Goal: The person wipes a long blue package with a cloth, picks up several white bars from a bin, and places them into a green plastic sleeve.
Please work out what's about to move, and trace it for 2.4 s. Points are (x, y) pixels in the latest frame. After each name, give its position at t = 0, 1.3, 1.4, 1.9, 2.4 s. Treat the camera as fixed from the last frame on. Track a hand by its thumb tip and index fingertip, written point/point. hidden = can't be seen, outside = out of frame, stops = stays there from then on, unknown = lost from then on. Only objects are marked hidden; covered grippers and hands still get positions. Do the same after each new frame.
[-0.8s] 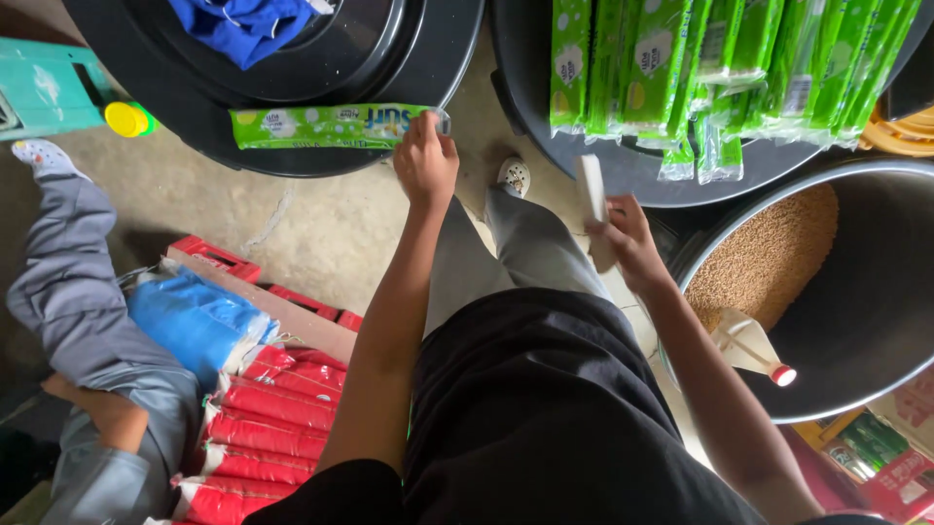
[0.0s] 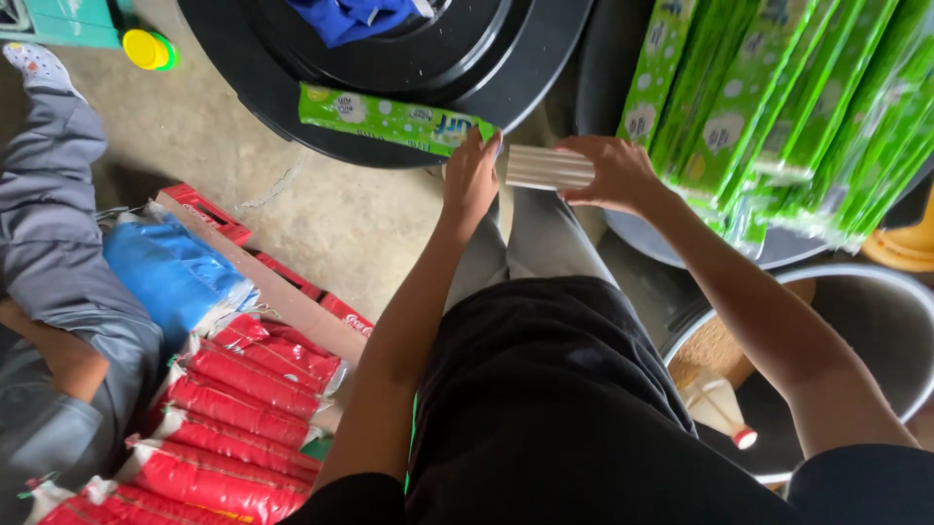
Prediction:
white ridged soap bar: (550, 168) (529, 132) (531, 130) (526, 137) (533, 151)
left hand: (487, 161)/(497, 136) (485, 155)/(472, 126) (486, 156)/(470, 130) (489, 155)/(489, 146) (493, 160)/(493, 152)
right hand: (564, 198)/(554, 151) (546, 160)/(535, 113) (547, 157)/(537, 112) (539, 166)/(539, 121) (530, 161)/(534, 147)

